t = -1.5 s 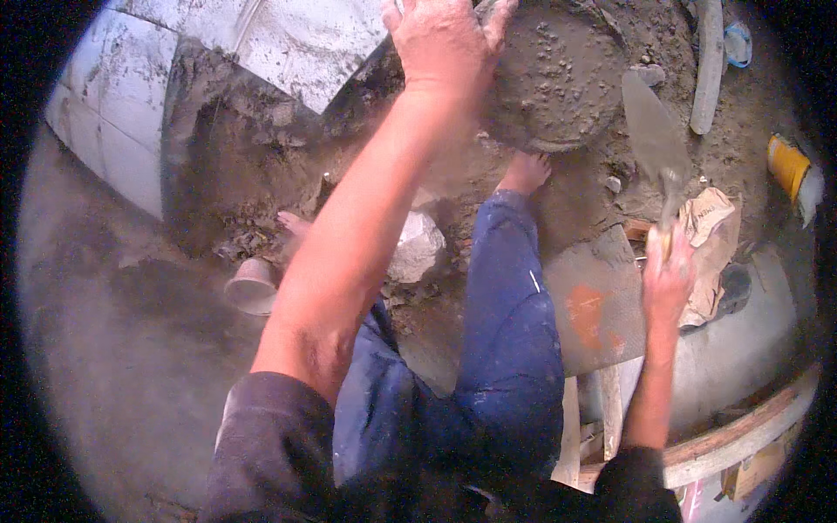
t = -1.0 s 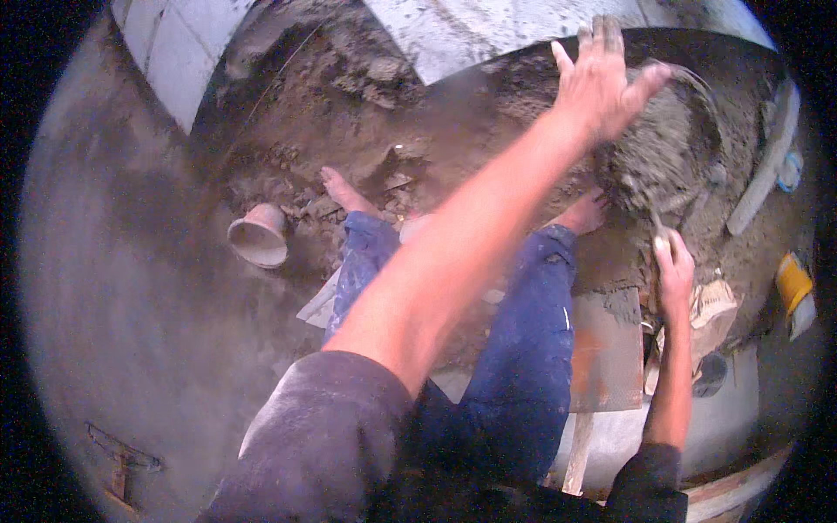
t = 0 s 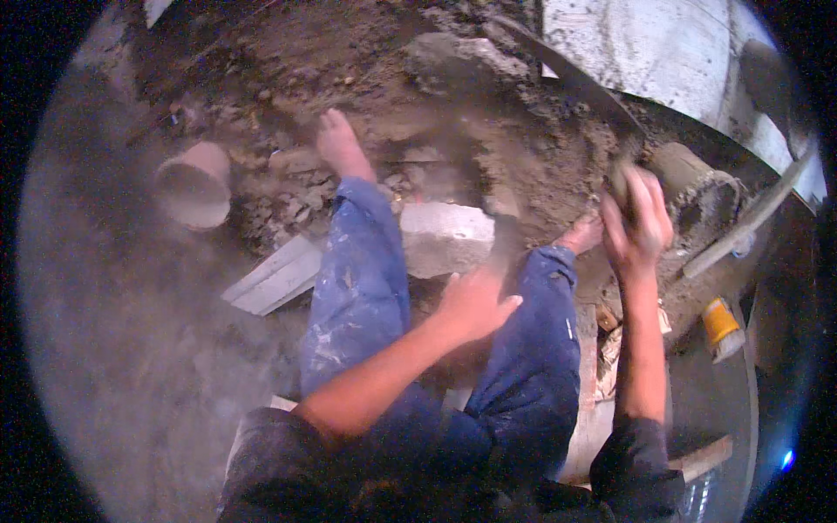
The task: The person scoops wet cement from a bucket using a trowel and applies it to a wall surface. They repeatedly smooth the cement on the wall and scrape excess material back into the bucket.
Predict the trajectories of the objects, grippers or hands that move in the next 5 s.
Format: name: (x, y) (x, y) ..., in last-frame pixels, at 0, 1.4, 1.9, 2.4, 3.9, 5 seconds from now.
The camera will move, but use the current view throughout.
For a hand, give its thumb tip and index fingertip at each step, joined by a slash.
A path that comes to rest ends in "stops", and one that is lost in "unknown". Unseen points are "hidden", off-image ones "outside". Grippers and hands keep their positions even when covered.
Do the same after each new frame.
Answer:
steel trowel with wooden handle: (612, 111) (650, 259) (475, 91) (707, 232) (353, 84) (670, 234)
left hand: (522, 299)/(499, 263) (515, 310)/(494, 279) (510, 312)/(493, 278) (508, 311)/(490, 282) (531, 318)/(517, 288) (507, 309)/(484, 288)
right hand: (610, 194)/(624, 166) (648, 324)/(650, 307) (512, 196)/(523, 165) (699, 257)/(708, 253) (411, 111)/(394, 89) (668, 262)/(665, 256)

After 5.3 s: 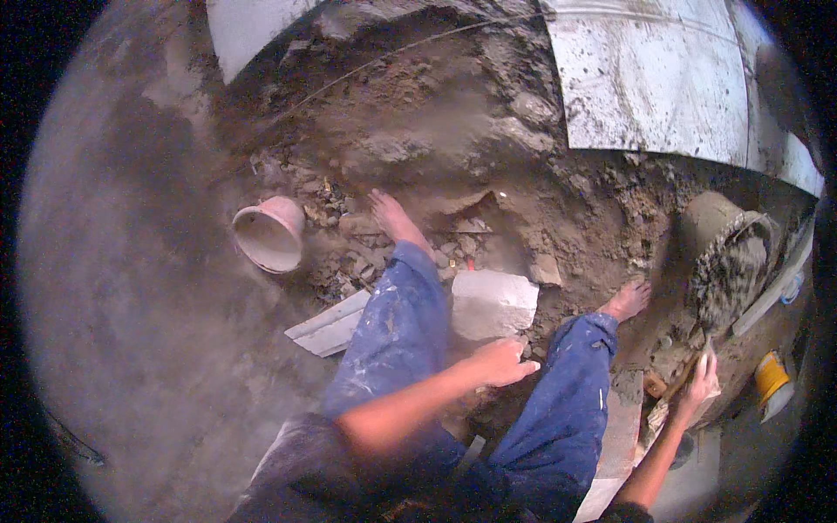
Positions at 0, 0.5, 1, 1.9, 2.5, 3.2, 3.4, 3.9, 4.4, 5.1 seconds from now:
steel trowel with wooden handle: (715, 303) (481, 252) (575, 275) (697, 279) (644, 317) (401, 175) (476, 156) (563, 202) (424, 197) (733, 359)
left hand: (536, 371)/(518, 348) (532, 393)/(526, 371) (534, 382)/(528, 357) (526, 368)/(511, 355) (536, 380)/(526, 355) (544, 388)/(540, 372) (541, 387)/(535, 370) (536, 387)/(528, 362) (536, 390)/(541, 375) (666, 327)/(661, 241)
right hand: (699, 362)/(709, 352) (495, 339)/(515, 309) (569, 385)/(577, 357) (693, 323)/(698, 314) (613, 404)/(635, 380) (412, 236)/(420, 217) (497, 235)/(510, 213) (557, 259)/(571, 250) (434, 240)/(436, 235) (696, 408)/(717, 392)

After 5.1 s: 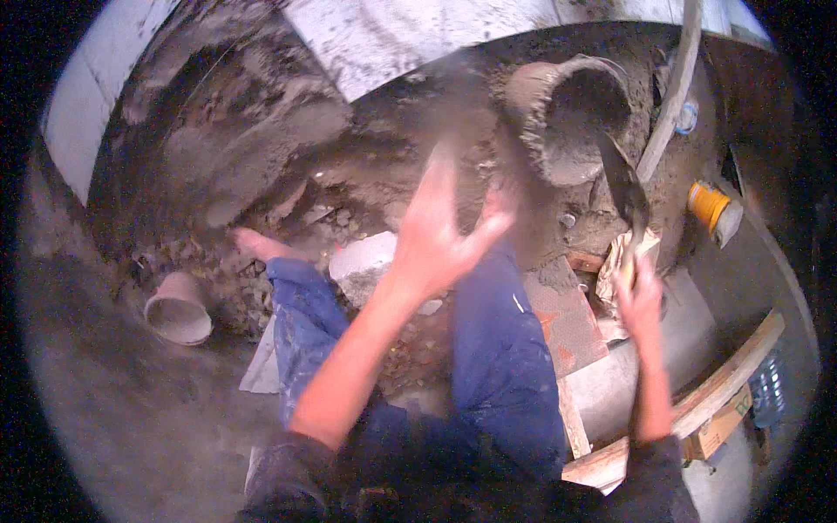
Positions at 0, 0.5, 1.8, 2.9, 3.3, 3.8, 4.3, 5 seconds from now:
steel trowel with wooden handle: (630, 203) (603, 161) (460, 252) (174, 80) (161, 140) (554, 220) (555, 150) (526, 195)
cement-coated mortar bucket: (570, 118) (557, 142) (516, 119) (516, 119) (516, 119) (516, 119) (550, 141) (557, 149)
thin guide string: (161, 131) (161, 131) (161, 131) (163, 151) (142, 180) hidden hidden hidden
left hand: (504, 214)/(450, 138) (591, 124)/(582, 104) (170, 211)/(141, 199) (155, 172)/(149, 161) (201, 287)/(179, 275) (330, 299)/(292, 270) (582, 124)/(560, 64) (566, 145)/(558, 95)
right hand: (616, 267)/(632, 242) (615, 218)/(618, 202) (476, 326)/(487, 305) (198, 95)/(195, 81) (189, 149)/(187, 136) (519, 288)/(542, 259) (578, 198)/(579, 179) (530, 223)/(535, 206)

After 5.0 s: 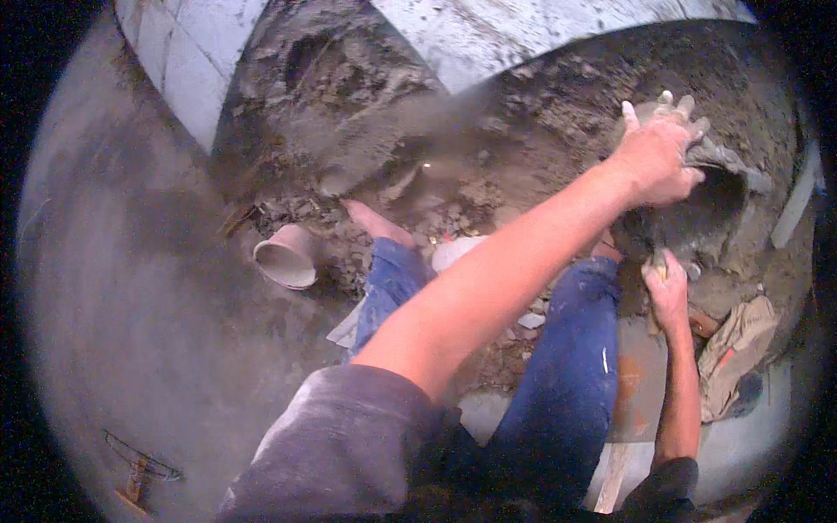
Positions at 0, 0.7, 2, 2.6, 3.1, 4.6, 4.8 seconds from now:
steel trowel with wooden handle: (655, 235) (508, 217) (707, 239) (663, 239) (547, 211) (390, 99) (328, 155)
cement-coated mortar bucket: (693, 190) (626, 156) (695, 196) (681, 180) (656, 170) stops
thin guide string: hidden (325, 65) hidden hidden (371, 62) stops
left hand: (703, 188)/(700, 119) (310, 91)/(306, 69) (714, 226)/(705, 167) (682, 177)/(623, 82) (470, 316)/(458, 282) (535, 359)/(546, 336) (566, 354)/(581, 327)
right hand: (652, 270)/(663, 251) (455, 302)/(469, 287) (688, 274)/(699, 265) (635, 292)/(649, 272) (495, 307)/(512, 286) (409, 138)/(425, 140) (349, 190)/(365, 182)

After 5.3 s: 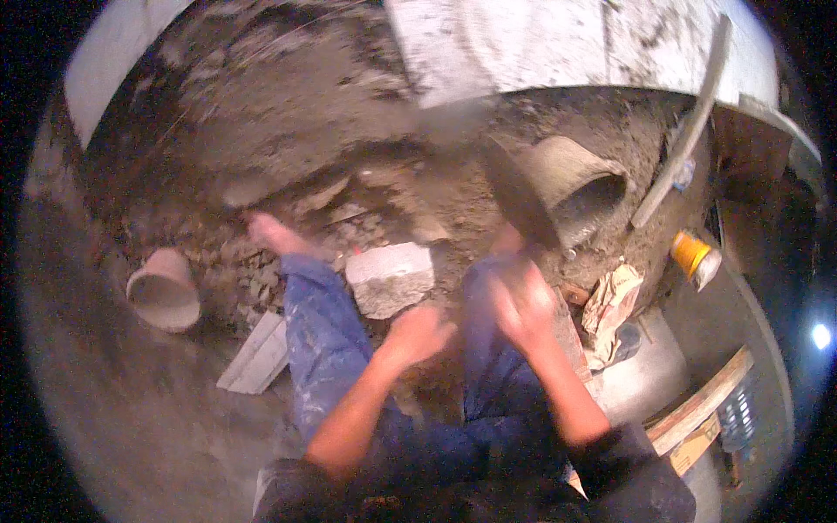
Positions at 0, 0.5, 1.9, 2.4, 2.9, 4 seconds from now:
steel trowel with wooden handle: (526, 212) (576, 210) (541, 245) (584, 278) (173, 134) (199, 47)
cement-coated mortar bucket: (575, 187) (584, 189) (572, 182) (558, 163) (558, 163) hidden
left hand: (459, 327)/(444, 308) (606, 185)/(618, 143) (544, 208)/(560, 162) (448, 274)/(386, 232) (461, 326)/(453, 286) (469, 332)/(458, 275)
right hand: (492, 283)/(504, 270) (581, 252)/(586, 246) (538, 259)/(544, 242) (570, 348)/(583, 324) (197, 211)/(208, 194) (213, 68)/(232, 66)

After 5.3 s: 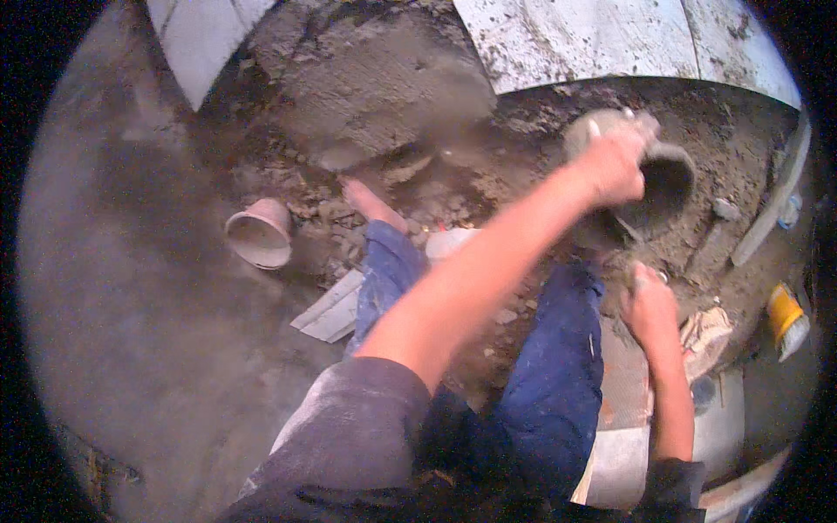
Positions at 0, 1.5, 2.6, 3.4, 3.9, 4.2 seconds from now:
steel trowel with wooden handle: (624, 235) (584, 240) (448, 51) (480, 128) (438, 72) (437, 43)
cement-coated mortar bucket: (634, 177) (600, 173) stops
left hand: (652, 181)/(658, 124) (464, 280)/(442, 245) (493, 294)/(480, 252) (490, 318)/(488, 290) (496, 314)/(499, 292) (500, 322)/(500, 283)
right hand: (636, 288)/(644, 268) (557, 330)/(565, 308) (471, 67)/(470, 89) (487, 162)/(495, 177) (444, 109)/(440, 116) (444, 81)/(444, 96)

